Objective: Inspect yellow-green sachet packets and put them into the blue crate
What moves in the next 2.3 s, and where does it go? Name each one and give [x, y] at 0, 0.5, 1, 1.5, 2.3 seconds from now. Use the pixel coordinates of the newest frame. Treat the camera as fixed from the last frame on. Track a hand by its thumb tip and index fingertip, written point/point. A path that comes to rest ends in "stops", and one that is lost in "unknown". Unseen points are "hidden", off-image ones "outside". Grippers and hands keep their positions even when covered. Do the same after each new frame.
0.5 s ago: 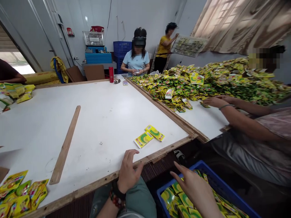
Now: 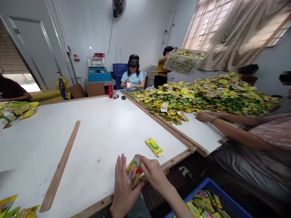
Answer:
yellow-green small box: [134, 171] [133, 181] [133, 178] hidden hidden
yellow-green small box: [154, 147] [154, 147] [154, 147] [154, 147] [136, 179]
left hand: [136, 176]/[126, 158] [136, 180]/[130, 168] [137, 179]/[132, 170] [143, 182]/[141, 173] [137, 180]/[130, 167]
right hand: [139, 160]/[134, 156] [132, 175]/[129, 166] [130, 174]/[127, 166] [177, 178]/[175, 166] [137, 168]/[135, 165]

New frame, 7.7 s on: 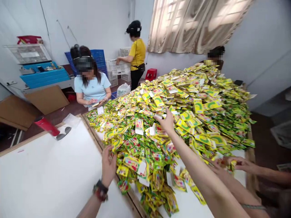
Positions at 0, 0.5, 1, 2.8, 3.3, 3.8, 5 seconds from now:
bunch of yellow-green boxes: [149, 106] [148, 106] [149, 107] hidden outside stops
right hand: [155, 116]/[165, 108] [159, 103]/[159, 107] [151, 106]/[151, 106] unknown

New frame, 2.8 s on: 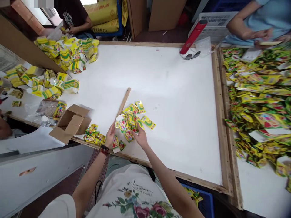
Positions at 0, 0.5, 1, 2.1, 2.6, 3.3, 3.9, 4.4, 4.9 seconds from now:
bunch of yellow-green boxes: [130, 120] [133, 114] stops
handful of yellow-green sachets: hidden hidden hidden outside [187, 148] [131, 147] [133, 143] stops
handful of yellow sachets: hidden hidden [277, 153] hidden [228, 162] [136, 157] [137, 153] stops
right hand: [132, 130]/[136, 122] [198, 135]/[199, 128] [259, 138]/[275, 138] unknown

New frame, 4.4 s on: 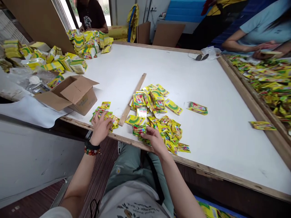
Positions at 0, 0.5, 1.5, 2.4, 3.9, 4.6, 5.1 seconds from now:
yellow-green small box: [135, 121] [135, 121] [154, 137] [153, 144] [157, 145] [156, 146] [153, 146]
small stack of yellow-green sachets: [140, 130] [142, 135] [172, 133] [160, 135] hidden hidden hidden
left hand: [110, 124]/[113, 123] [145, 137]/[144, 131] [158, 142]/[152, 124] [157, 146]/[154, 131] [160, 148]/[153, 133] [159, 155]/[155, 136] [152, 157]/[157, 143]
right hand: [140, 133]/[148, 137] [142, 142]/[147, 138] [177, 137]/[178, 132] [160, 135]/[156, 127] [157, 144]/[152, 135] [158, 153]/[156, 139] [149, 156]/[147, 142]

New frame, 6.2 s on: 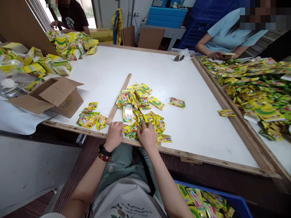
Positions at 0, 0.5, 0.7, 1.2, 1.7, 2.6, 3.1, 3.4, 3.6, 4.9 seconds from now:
yellow-green small box: [124, 98] [124, 98] [124, 98] [124, 98] [125, 98] [139, 139] [142, 143] [140, 138] [142, 138] hidden
small stack of yellow-green sachets: [138, 128] [140, 131] [142, 131] [143, 134] [139, 134] [149, 136] hidden hidden hidden hidden
left hand: [120, 132]/[127, 126] [135, 126]/[139, 122] [139, 126]/[139, 122] [138, 124]/[139, 122] [128, 104]/[122, 94] [144, 141]/[138, 129] [144, 142]/[142, 134] [143, 137]/[139, 126] [146, 140]/[141, 129] [123, 127]/[123, 127]
right hand: [141, 128]/[143, 121] [146, 128]/[142, 127] [148, 128]/[146, 126] [144, 132]/[143, 128] [141, 133]/[143, 131] [156, 137]/[145, 131] [150, 137]/[143, 128] [145, 136]/[138, 129] [148, 134]/[148, 123] [170, 162]/[168, 158]

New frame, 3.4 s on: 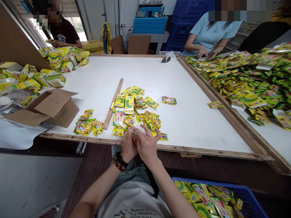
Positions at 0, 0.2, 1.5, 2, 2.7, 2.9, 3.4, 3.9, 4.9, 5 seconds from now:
yellow-green small box: [119, 117] [119, 117] [119, 117] [119, 117] [119, 117] [119, 115] [127, 123] [134, 136] [132, 137] [132, 137]
small stack of yellow-green sachets: hidden hidden [129, 132] [128, 133] [132, 133] [141, 133] [141, 125] [135, 129] hidden hidden
left hand: [138, 137]/[133, 127] [142, 139]/[135, 129] [119, 129]/[119, 130] [126, 137]/[125, 133] [134, 134]/[133, 124] [128, 120]/[120, 109] [128, 126]/[125, 113] [140, 141]/[134, 124] [138, 140]/[129, 127] [137, 141]/[130, 130]
right hand: [139, 135]/[132, 130] [142, 133]/[141, 123] [167, 158]/[166, 155] [133, 130]/[130, 126] [134, 131]/[133, 128] [143, 129]/[142, 129] [148, 121]/[146, 120] [140, 127]/[134, 125] [134, 132]/[131, 133] [137, 131]/[134, 122]

